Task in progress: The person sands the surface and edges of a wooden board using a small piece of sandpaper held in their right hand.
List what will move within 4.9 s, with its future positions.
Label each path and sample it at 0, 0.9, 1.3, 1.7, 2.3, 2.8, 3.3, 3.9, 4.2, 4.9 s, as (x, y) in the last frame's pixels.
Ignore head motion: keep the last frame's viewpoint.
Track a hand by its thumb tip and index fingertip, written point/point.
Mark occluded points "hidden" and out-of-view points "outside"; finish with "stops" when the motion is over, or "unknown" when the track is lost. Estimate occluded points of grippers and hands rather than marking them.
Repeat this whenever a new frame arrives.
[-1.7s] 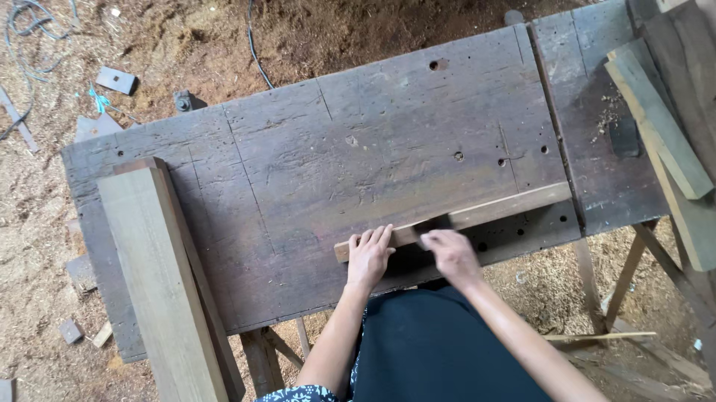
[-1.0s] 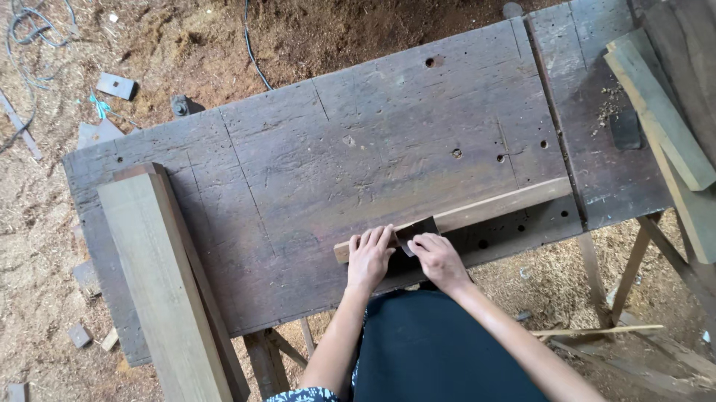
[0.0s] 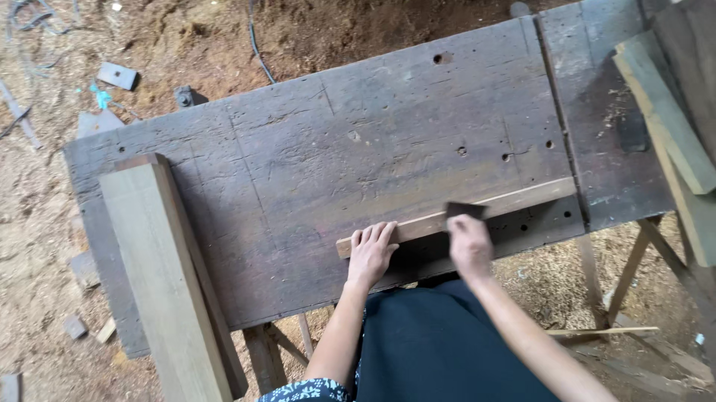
small dark sandpaper piece: (464, 213) (441, 220) (424, 229) (439, 222) (475, 209) (432, 221) (430, 217) (443, 208) (466, 204) (430, 211)
left hand: (395, 247)/(392, 223) (394, 248)/(391, 224) (394, 247)/(390, 223) (395, 247)/(391, 223) (395, 248)/(392, 224) (395, 247)/(391, 223) (393, 249)/(390, 224) (394, 247)/(391, 222) (393, 248)/(389, 222) (373, 251)/(366, 230)
right hand: (449, 232)/(444, 229) (435, 237)/(430, 234) (427, 242)/(422, 240) (440, 236)/(434, 230) (460, 222)/(456, 221) (429, 233)/(423, 230) (426, 235)/(421, 228) (437, 232)/(429, 218) (456, 217)/(452, 208) (434, 232)/(424, 222)

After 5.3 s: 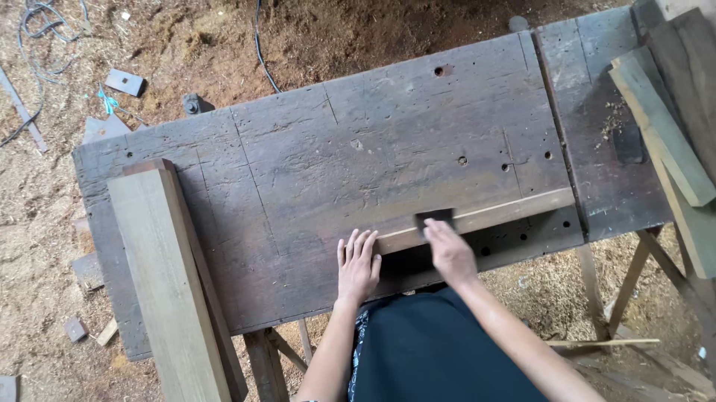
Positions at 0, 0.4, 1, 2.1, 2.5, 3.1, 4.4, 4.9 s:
small dark sandpaper piece: (434, 220) (410, 225) (458, 216) (382, 239) (392, 238) (444, 224) (415, 239) (451, 223)
left hand: (378, 257)/(373, 231) (373, 253)/(364, 230) (359, 263)/(358, 239) (356, 264)/(356, 239) (357, 265)/(358, 239) (358, 266)/(359, 240) (352, 267)/(354, 241) (349, 265)/(358, 235)
right hand: (433, 237)/(428, 226) (410, 245)/(399, 231) (443, 228)/(439, 225) (387, 261)/(378, 247) (397, 254)/(389, 242) (434, 241)/(430, 234) (420, 260)/(411, 248) (445, 241)/(440, 230)

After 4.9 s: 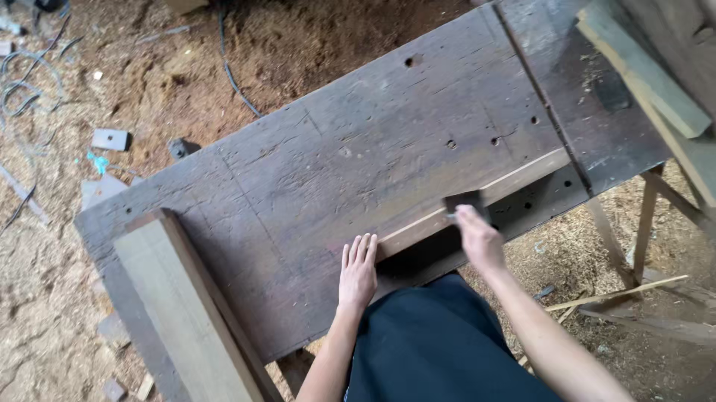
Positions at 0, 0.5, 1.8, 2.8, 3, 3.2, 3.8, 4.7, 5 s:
small dark sandpaper piece: (463, 204) (457, 221) (417, 228) (450, 209) (460, 206) (462, 206) (442, 223) (500, 187) (449, 218)
left hand: (370, 266)/(373, 235) (389, 261)/(390, 232) (389, 261)/(389, 230) (401, 255)/(393, 230) (399, 254)/(392, 230) (405, 255)/(401, 223) (411, 260)/(418, 232) (395, 258)/(415, 233) (397, 256)/(413, 234)
right hand: (461, 223)/(453, 214) (456, 232)/(450, 222) (423, 243)/(418, 240) (445, 233)/(438, 225) (458, 225)/(453, 216) (460, 227)/(459, 212) (441, 242)/(434, 229) (495, 203)/(489, 193) (460, 230)/(449, 224)

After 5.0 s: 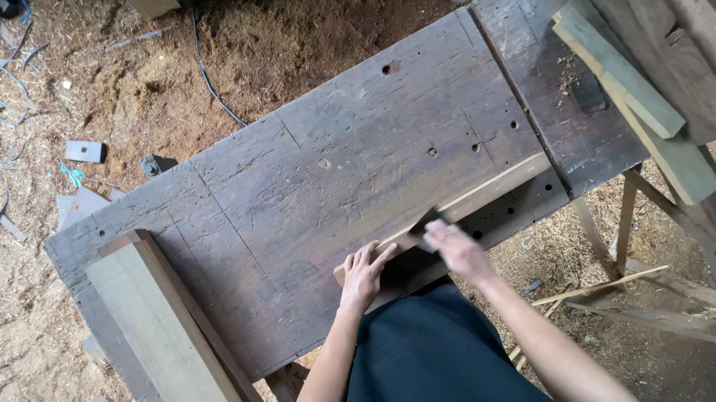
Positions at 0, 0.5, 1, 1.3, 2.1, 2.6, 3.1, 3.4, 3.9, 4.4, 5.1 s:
small dark sandpaper piece: (427, 226) (422, 213) (390, 229) (361, 249) (385, 222) (377, 226) (359, 241) (356, 245) (362, 240) (369, 246) (437, 201)
long narrow wooden board: (443, 218) (443, 213) (445, 206) (448, 204) (449, 195) (452, 193) (454, 196) (454, 195) (452, 196) (447, 203) (448, 206)
left hand: (379, 267)/(393, 244) (365, 274)/(366, 245) (354, 273)/(344, 254) (359, 273)/(344, 251) (365, 261)/(350, 245) (368, 258)/(355, 244) (363, 257)/(351, 247) (359, 257)/(352, 244) (358, 258)/(345, 245) (357, 272)/(342, 254) (360, 275)/(347, 256)
right hand: (440, 237)/(428, 231) (426, 232)/(418, 227) (393, 246)/(387, 241) (369, 270)/(357, 258) (385, 238)/(378, 236) (374, 244)/(367, 238) (363, 262)/(359, 256) (352, 267)/(349, 257) (367, 259)/(363, 250) (380, 270)/(375, 259) (432, 210)/(425, 204)

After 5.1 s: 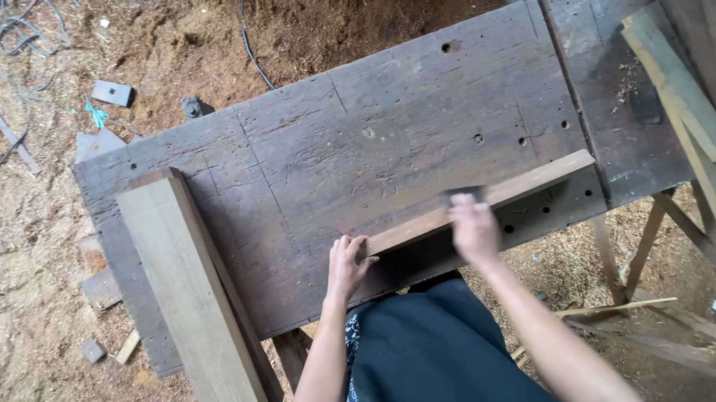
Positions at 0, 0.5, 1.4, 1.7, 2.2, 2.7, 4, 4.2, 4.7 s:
small dark sandpaper piece: (464, 198) (418, 220) (379, 225) (398, 217) (383, 223) (409, 215) (431, 217) (486, 198) (484, 207)
long narrow wooden board: (474, 204) (473, 205) (472, 201) (462, 203) (463, 202) (467, 204) (448, 221) (436, 229) (429, 237)
left hand: (376, 259)/(365, 238) (372, 262)/(364, 239) (372, 262)/(368, 234) (360, 266)/(355, 241) (366, 263)/(338, 227) (369, 263)/(357, 239) (409, 250)/(406, 223) (395, 258)/(397, 230) (401, 256)/(393, 232)
right hand: (458, 206)/(451, 200) (423, 241)/(417, 236) (372, 239)/(374, 230) (396, 238)/(387, 231) (377, 247)/(372, 237) (402, 233)/(398, 224) (434, 242)/(424, 226) (471, 212)/(467, 201) (467, 229)/(464, 211)

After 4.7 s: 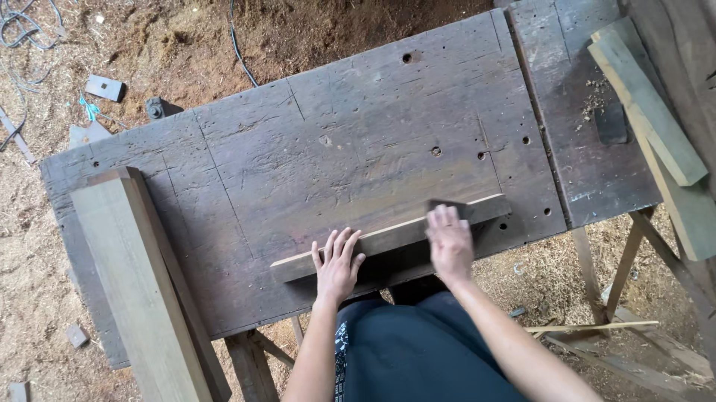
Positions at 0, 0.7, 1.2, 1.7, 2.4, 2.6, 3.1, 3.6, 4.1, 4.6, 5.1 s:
small dark sandpaper piece: (446, 210) (439, 207) (448, 202) (475, 200) (477, 206) (448, 220) (475, 212) (422, 233) (473, 209) (454, 216) (426, 230)
left hand: (363, 256)/(357, 232) (368, 253)/(359, 227) (374, 256)/(366, 228) (359, 263)/(367, 230) (370, 254)/(366, 229) (370, 255)/(367, 231) (372, 255)/(366, 228) (372, 256)/(368, 230) (373, 256)/(369, 231) (377, 259)/(371, 233) (371, 255)/(370, 228)
right hand: (429, 231)/(427, 213) (430, 231)/(427, 211) (441, 225)/(433, 214) (455, 212)/(453, 201) (459, 220)/(460, 213) (449, 232)/(445, 223) (457, 225)/(456, 210) (433, 243)/(422, 233) (463, 232)/(455, 216) (451, 231)/(447, 217) (428, 244)/(423, 232)

